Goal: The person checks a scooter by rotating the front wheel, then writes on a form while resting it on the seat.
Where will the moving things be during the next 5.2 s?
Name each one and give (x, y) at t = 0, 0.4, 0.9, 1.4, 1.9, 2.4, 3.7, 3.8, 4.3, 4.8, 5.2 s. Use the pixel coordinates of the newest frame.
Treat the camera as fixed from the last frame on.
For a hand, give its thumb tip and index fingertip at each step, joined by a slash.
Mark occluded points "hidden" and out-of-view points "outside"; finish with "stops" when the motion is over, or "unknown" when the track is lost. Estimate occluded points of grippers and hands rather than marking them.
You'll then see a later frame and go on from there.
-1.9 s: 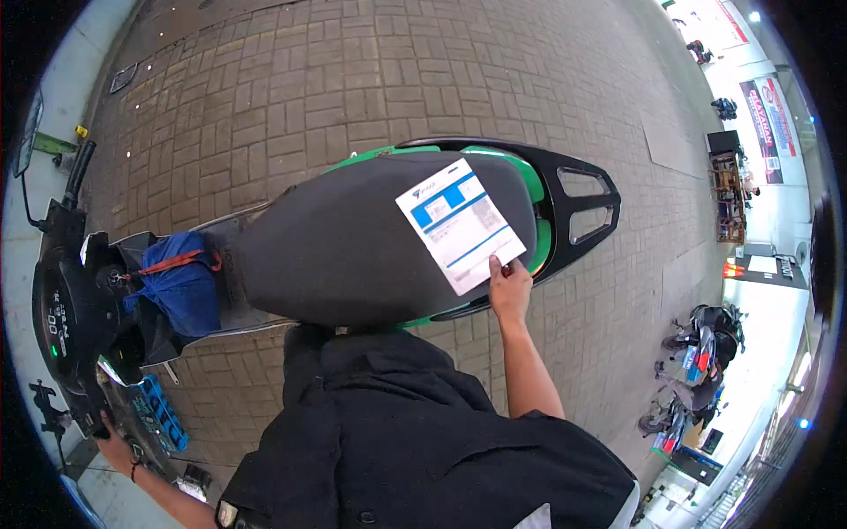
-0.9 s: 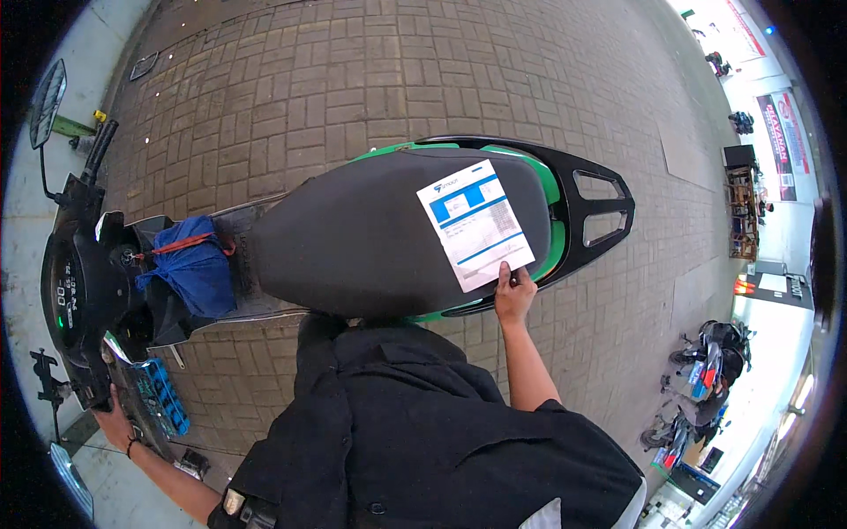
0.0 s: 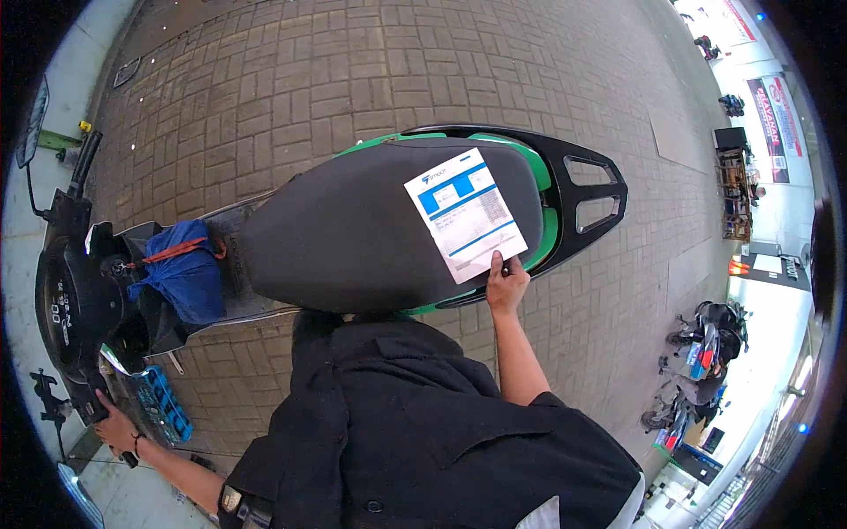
white and blue paper form: (466, 216) (465, 215) (464, 214) (462, 213) (462, 210) (470, 207) (461, 196) (466, 204) (447, 209) (480, 177) (486, 179)
red-orange pen: hidden hidden hidden hidden hidden hidden hidden hidden (554, 239) (561, 226) (530, 216)
left hand: (102, 390)/(102, 424) (99, 394)/(101, 426) (105, 396)/(99, 415) (104, 395)/(104, 423) (108, 395)/(109, 421) (108, 385)/(100, 418) (298, 306)/(263, 273) (371, 280)/(347, 240) (432, 210)/(391, 173) (459, 179)/(443, 144) (454, 197)/(475, 160)
right hand: (496, 252)/(502, 251) (495, 251)/(501, 249) (493, 251)/(499, 249) (492, 250)/(496, 248) (493, 247)/(498, 248) (499, 242)/(506, 255) (489, 244)/(486, 250) (490, 251)/(488, 260) (591, 223)/(557, 232) (551, 212)/(535, 209) (494, 206)/(507, 206)

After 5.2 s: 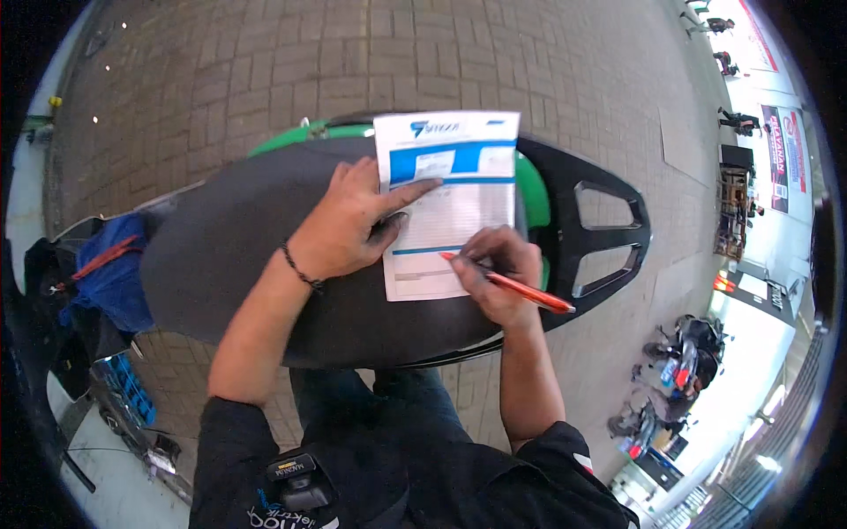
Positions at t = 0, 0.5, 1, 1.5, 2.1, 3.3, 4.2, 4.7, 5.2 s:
red-orange pen: (510, 283) (460, 302) (448, 295) (448, 302) (455, 298) (457, 303) (444, 310) (459, 302) (455, 298)
left hand: (394, 229)/(431, 174) (404, 253)/(431, 188) (392, 244)/(425, 192) (390, 247)/(423, 190) (396, 245)/(428, 190) (393, 243)/(431, 186) (398, 247)/(432, 189) (395, 246)/(434, 188) (388, 249)/(425, 188)
right hand: (452, 261)/(474, 259) (423, 275)/(447, 278) (412, 269)/(437, 273) (416, 274)/(434, 282) (425, 270)/(445, 278) (426, 273)/(447, 282) (425, 273)/(442, 284) (437, 268)/(452, 283) (436, 264)/(449, 277)

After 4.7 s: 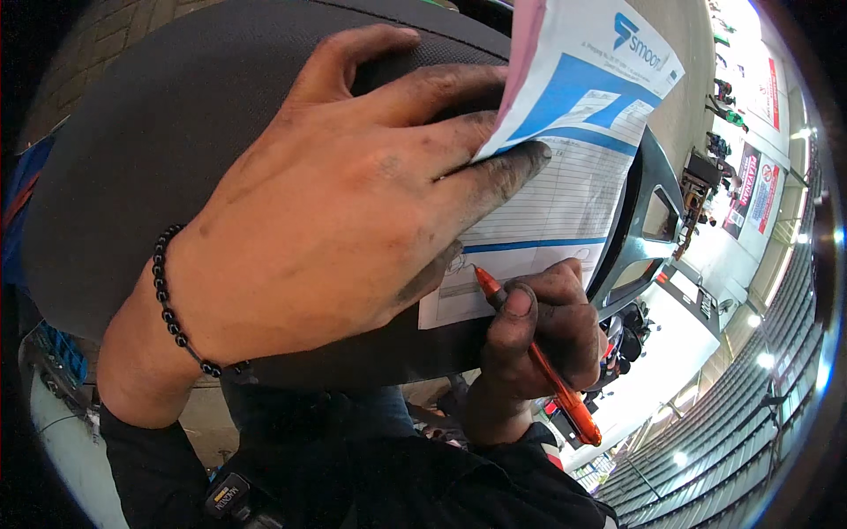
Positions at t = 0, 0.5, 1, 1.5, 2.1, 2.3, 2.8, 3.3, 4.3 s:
red-orange pen: (537, 354) (536, 350) (533, 360) (523, 365) (526, 366) (535, 364) (529, 362) (530, 360) (538, 359)
left hand: (431, 231)/(551, 154) (418, 236)/(535, 147) (415, 236)/(535, 153) (406, 255)/(536, 155) (408, 254)/(536, 155) (412, 255)/(542, 155) (400, 255)/(529, 151) (403, 247)/(526, 147) (406, 239)/(541, 157)
right hand: (503, 288)/(520, 314) (505, 281)/(522, 307) (485, 301)/(520, 322) (477, 303)/(507, 325) (485, 304)/(511, 327) (495, 301)/(518, 327) (486, 303)/(514, 327) (495, 294)/(517, 318) (508, 298)/(523, 320)

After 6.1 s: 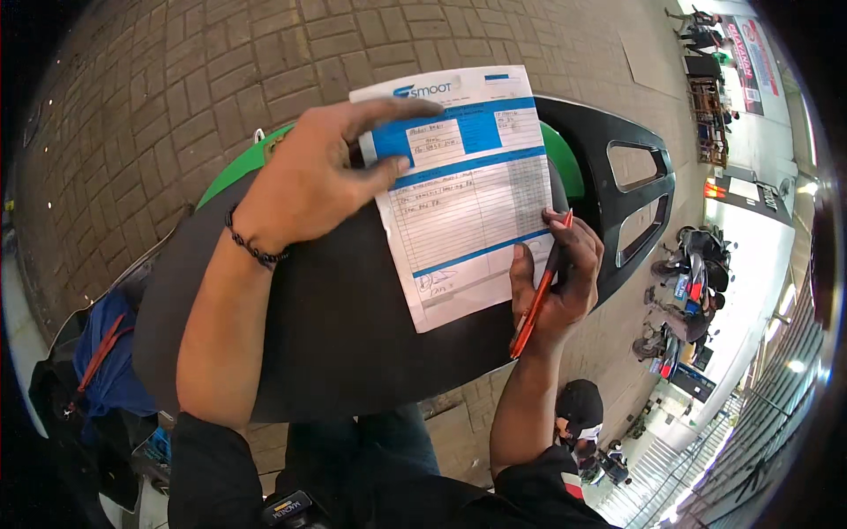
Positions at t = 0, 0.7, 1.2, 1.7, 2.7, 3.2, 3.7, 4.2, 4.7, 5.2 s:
white and blue paper form: (463, 198) (462, 200) (467, 205) (505, 199) (515, 186) (546, 272) (503, 301) (481, 296) (492, 293) (490, 291)
red-orange pen: (543, 287) (543, 287) (571, 292) (592, 300) (615, 300) (582, 346) (526, 408) (566, 280) (579, 267) (558, 297)
left hand: (409, 174)/(425, 110) (390, 224)/(409, 115) (400, 219)/(437, 121) (438, 219)/(469, 117) (439, 200)/(450, 91) (458, 240)/(473, 132) (435, 242)/(466, 211) (433, 241)/(476, 204) (435, 225)/(442, 191) (423, 237)/(467, 230)
right hand: (523, 243)/(557, 226) (525, 241)/(560, 225) (559, 246)/(580, 213) (562, 251)/(617, 216) (590, 259)/(634, 236) (511, 405)/(520, 406) (499, 407)/(497, 340) (509, 220)/(533, 238) (531, 227)/(547, 247) (503, 245)/(530, 267)

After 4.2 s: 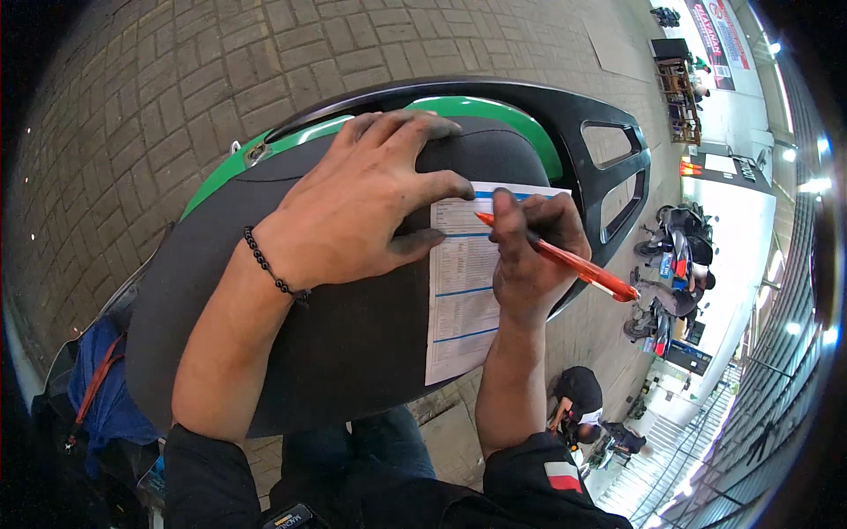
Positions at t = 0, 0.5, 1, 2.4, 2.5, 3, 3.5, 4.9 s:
white and blue paper form: (474, 280) (485, 276) (483, 274) (481, 264) (479, 264) (481, 264) (481, 265) (496, 280)
red-orange pen: (557, 255) (568, 241) (551, 273) (544, 268) (543, 270) (547, 269) (550, 271) (553, 277)
left hand: (421, 231)/(461, 190) (422, 215)/(427, 180) (411, 228)/(454, 216) (404, 224)/(449, 216) (399, 225)/(448, 216) (399, 226)/(449, 214) (400, 225)/(447, 215) (414, 219)/(429, 184)
right hand: (495, 202)/(519, 218) (518, 206)/(535, 226) (491, 228)/(519, 248) (492, 218)/(514, 244) (486, 218)/(509, 244) (492, 218)/(514, 243) (499, 218)/(517, 243) (532, 258)/(573, 232)

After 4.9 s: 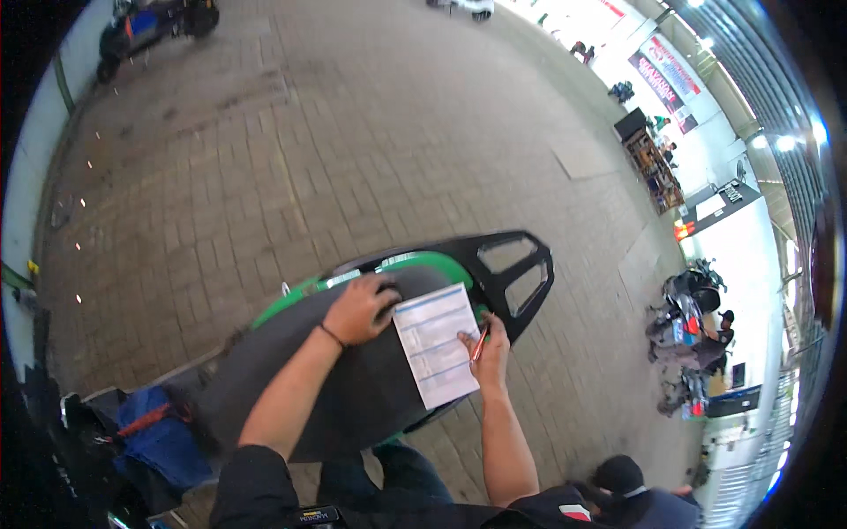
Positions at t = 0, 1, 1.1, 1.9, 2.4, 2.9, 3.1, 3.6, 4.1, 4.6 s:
white and blue paper form: (438, 345) (403, 359) (414, 359) (364, 420) (274, 455) (247, 413) (251, 407) (248, 419) (245, 416) (229, 418)
red-orange pen: (479, 344) (471, 315) (466, 323) (397, 364) (282, 415) (252, 381) (261, 378) (260, 391) (257, 386) (274, 378)
left hand: (390, 315)/(395, 298) (389, 373)/(371, 355) (389, 371)/(367, 353) (326, 437)/(318, 410) (254, 458)/(263, 453) (178, 418)/(163, 417) (127, 382)/(112, 380) (125, 412)/(122, 413) (131, 390)/(114, 390) (215, 431)/(219, 426)
right hand: (463, 335)/(486, 315) (452, 306)/(443, 293) (446, 328)/(432, 309) (381, 396)/(359, 371) (273, 438)/(260, 415) (245, 385)/(239, 371) (253, 380)/(247, 367) (255, 396)/(250, 380) (252, 392)/(245, 373) (258, 381)/(256, 363)

